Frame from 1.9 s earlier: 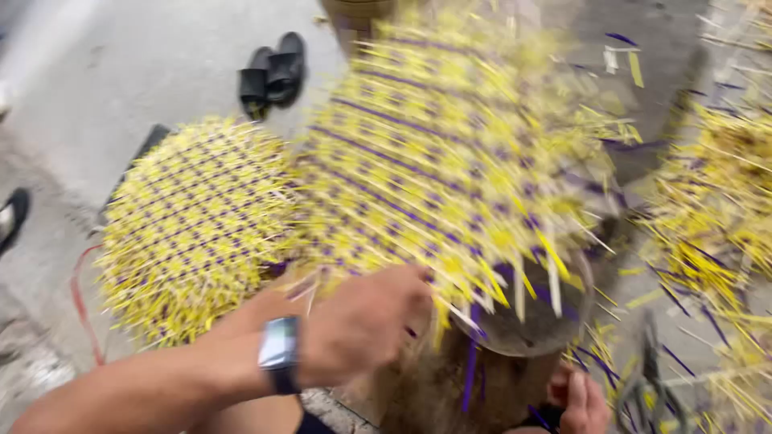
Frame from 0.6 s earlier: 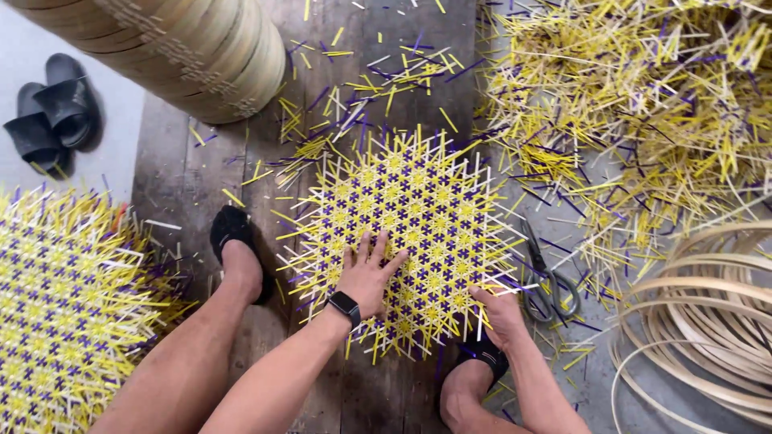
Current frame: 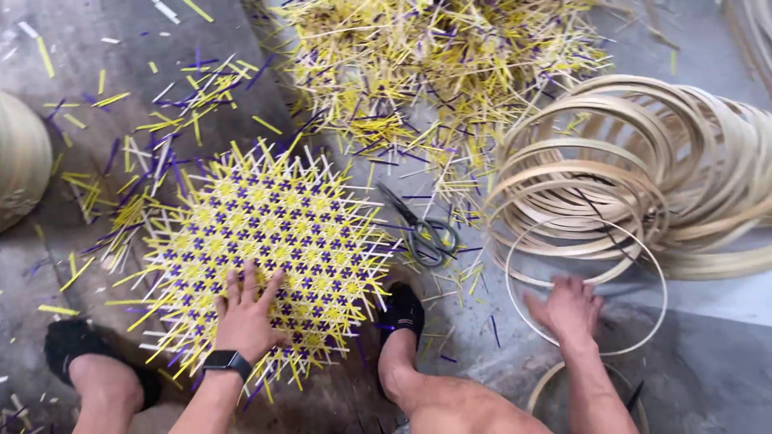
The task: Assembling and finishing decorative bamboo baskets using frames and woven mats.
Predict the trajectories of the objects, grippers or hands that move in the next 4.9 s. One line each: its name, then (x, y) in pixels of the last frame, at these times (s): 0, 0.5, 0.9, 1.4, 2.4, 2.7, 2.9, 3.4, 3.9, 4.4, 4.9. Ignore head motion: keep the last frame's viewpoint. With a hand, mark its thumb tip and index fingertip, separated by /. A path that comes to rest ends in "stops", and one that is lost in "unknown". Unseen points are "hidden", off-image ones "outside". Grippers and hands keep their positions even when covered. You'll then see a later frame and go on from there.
bamboo hoop: (586, 286) (572, 284) (503, 278) (364, 309) (325, 296) (334, 286) (315, 289) (299, 264) (275, 264) stops
left hand: (289, 342)/(281, 268) (290, 339)/(280, 264) (399, 291)/(391, 235) (247, 251)/(252, 292) (200, 284)/(226, 292) (204, 285)/(213, 314) (190, 294)/(209, 312) (184, 278)/(204, 290) (169, 292)/(186, 290) (206, 295)/(197, 292) (209, 298)/(197, 296)
right hand: (525, 297)/(554, 276) (552, 346)/(551, 342) (535, 317)/(521, 293) (456, 194)/(451, 225) (413, 195)/(392, 221) (422, 186)/(436, 217) (418, 194)/(392, 216) (388, 180)/(378, 201) (343, 192)/(343, 195) (344, 230)/(340, 210) (344, 228)/(348, 222)

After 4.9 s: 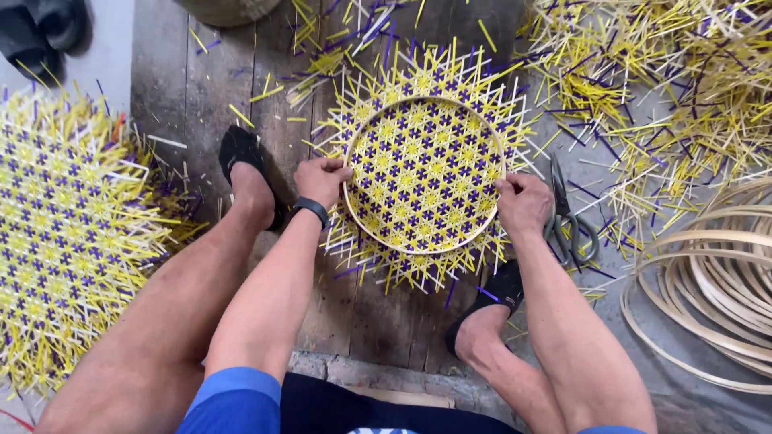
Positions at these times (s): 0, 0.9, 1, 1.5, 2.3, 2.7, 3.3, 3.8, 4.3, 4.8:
yellow and purple woven mat: (422, 171) (422, 171) (422, 171) (423, 154) (428, 166) (426, 162) (427, 175) (418, 172) (411, 186) (410, 189)
bamboo hoop: (423, 175) (423, 172) (422, 169) (424, 159) (433, 170) (428, 163) (429, 175) (423, 174) (418, 184) (419, 186)
left hand: (348, 171)/(339, 163) (345, 172)/(337, 166) (345, 169)/(338, 163) (430, 102)/(427, 74) (426, 95)/(437, 90) (432, 77)/(431, 91) (438, 86)/(429, 100) (350, 112)/(350, 124) (354, 115)/(351, 145) (346, 126)/(351, 155)
right hand: (501, 181)/(507, 177) (500, 182)/(506, 176) (501, 179)/(508, 175) (371, 253)/(384, 198) (440, 145)/(436, 141) (454, 86)/(454, 88) (489, 113)/(486, 141) (374, 96)/(396, 100) (366, 101)/(388, 113) (351, 116)/(377, 127)

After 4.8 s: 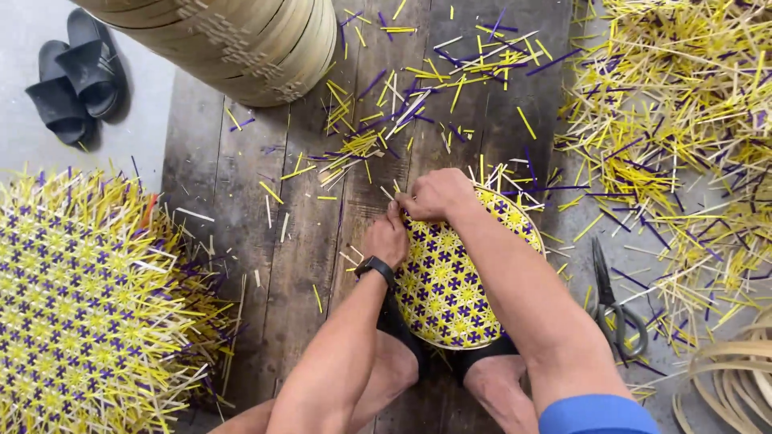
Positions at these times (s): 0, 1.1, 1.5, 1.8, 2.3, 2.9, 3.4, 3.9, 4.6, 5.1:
yellow and purple woven mat: (458, 268) (477, 230) (505, 196) (499, 242) (493, 263) (484, 262) (483, 270) (489, 250) (487, 259) (487, 260)
bamboo hoop: (468, 265) (478, 231) (507, 197) (503, 243) (494, 263) (485, 262) (484, 270) (490, 250) (489, 260) (488, 260)
round wooden mold with two cleats: hidden hidden hidden (503, 243) (494, 263) (485, 262) (484, 270) (490, 250) (489, 260) (488, 260)
large scissors: (612, 309) (612, 309) (612, 309) (612, 309) (611, 282) (661, 280) (629, 310) (560, 313) (576, 269) (573, 255)
left hand: (393, 202)/(395, 223) (409, 209)/(400, 208) (389, 181)/(407, 181) (410, 205)/(421, 201) (524, 249)/(458, 221) (496, 297)/(487, 221) (501, 294)/(499, 220) (519, 268)/(471, 207) (511, 281)/(479, 212) (502, 292)/(489, 215)
right hand: (400, 197)/(425, 203) (578, 286)/(576, 275) (614, 239)/(604, 234) (615, 255)/(591, 246) (602, 319)/(630, 307) (602, 307)/(613, 304) (588, 319)/(603, 327) (555, 308)/(572, 306) (580, 282)/(599, 276) (571, 269)/(596, 252)

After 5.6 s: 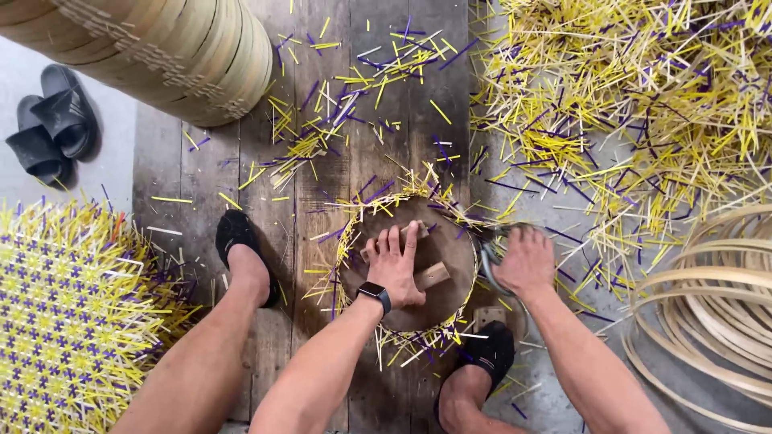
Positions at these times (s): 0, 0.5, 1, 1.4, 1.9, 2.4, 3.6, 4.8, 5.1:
left hand: (418, 298)/(410, 221) (407, 306)/(425, 229) (443, 230)/(373, 224) (448, 256)/(389, 221) (454, 274)/(406, 218) (447, 290)/(421, 222) (406, 292)/(436, 248) (396, 296)/(428, 282) (390, 296)/(419, 290)
right hand: (491, 258)/(517, 232) (483, 249)/(500, 229) (486, 265)/(500, 251) (487, 268)/(511, 265) (486, 266)/(509, 246) (520, 238)/(509, 234) (505, 268)/(511, 259) (485, 251)/(505, 229) (503, 261)/(512, 251)

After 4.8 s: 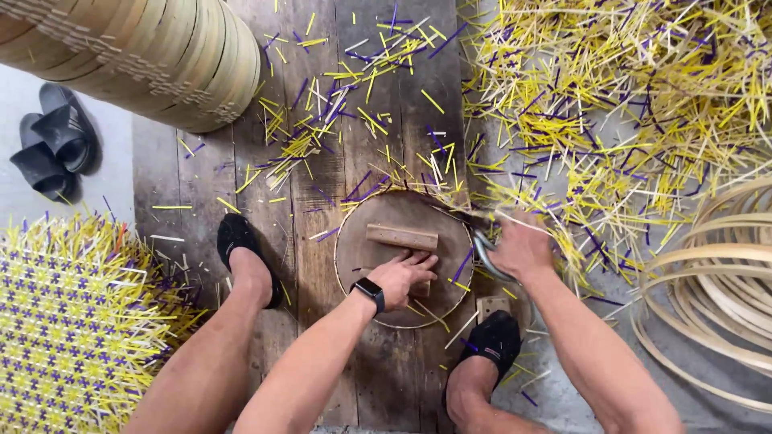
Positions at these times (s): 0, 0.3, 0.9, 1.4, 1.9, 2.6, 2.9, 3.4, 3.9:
large scissors: (482, 236) (495, 237) (496, 237) (490, 239) (495, 235) (520, 268) (616, 289) (613, 230) (599, 210)
left hand: (399, 296)/(431, 280) (394, 296)/(423, 288) (410, 297)/(412, 265) (443, 262)/(383, 228) (440, 281)/(395, 226) (441, 287)/(398, 230) (441, 284)/(397, 225) (437, 285)/(394, 228) (432, 277)/(395, 224)
right hand: (486, 245)/(504, 221) (505, 254)/(514, 243) (503, 255)/(515, 242) (503, 251)/(510, 241) (511, 251)/(522, 240) (517, 293)/(537, 318) (602, 310)/(618, 313) (591, 243)/(602, 259) (575, 214)/(603, 230)

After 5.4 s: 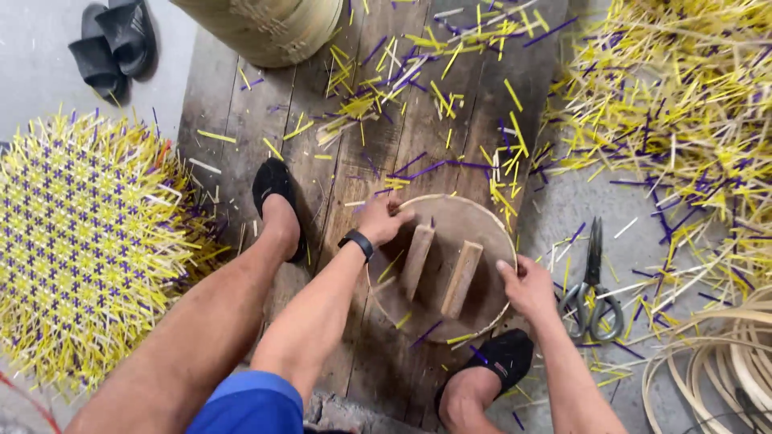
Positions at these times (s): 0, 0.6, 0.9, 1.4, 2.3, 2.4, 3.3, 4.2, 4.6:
yellow and purple woven mat: hidden hidden hidden hidden hidden hidden hidden (477, 285) (429, 273)
bamboo hoop: (440, 268) (473, 239) (487, 246) (489, 260) (500, 241) (494, 238) (519, 235) (479, 288) (431, 273)
round wooden mold with two cleats: (440, 268) (480, 267) (496, 277) (491, 283) (498, 256) (496, 257) (500, 255) hidden hidden
left hand: (410, 217)/(401, 211) (472, 245)/(482, 221) (489, 250)/(499, 225) (478, 273)/(491, 244) (459, 257)/(472, 229) (477, 253)/(493, 224) (441, 240)/(451, 219) (447, 332)/(480, 309) (405, 330)/(437, 321)
right hand: (498, 266)/(505, 265) (500, 250)/(519, 232) (522, 251)/(536, 238) (495, 282)/(509, 239) (506, 260)/(537, 214) (506, 262)/(522, 213) (504, 252)/(538, 201) (577, 271)/(567, 275) (494, 249)/(495, 236)

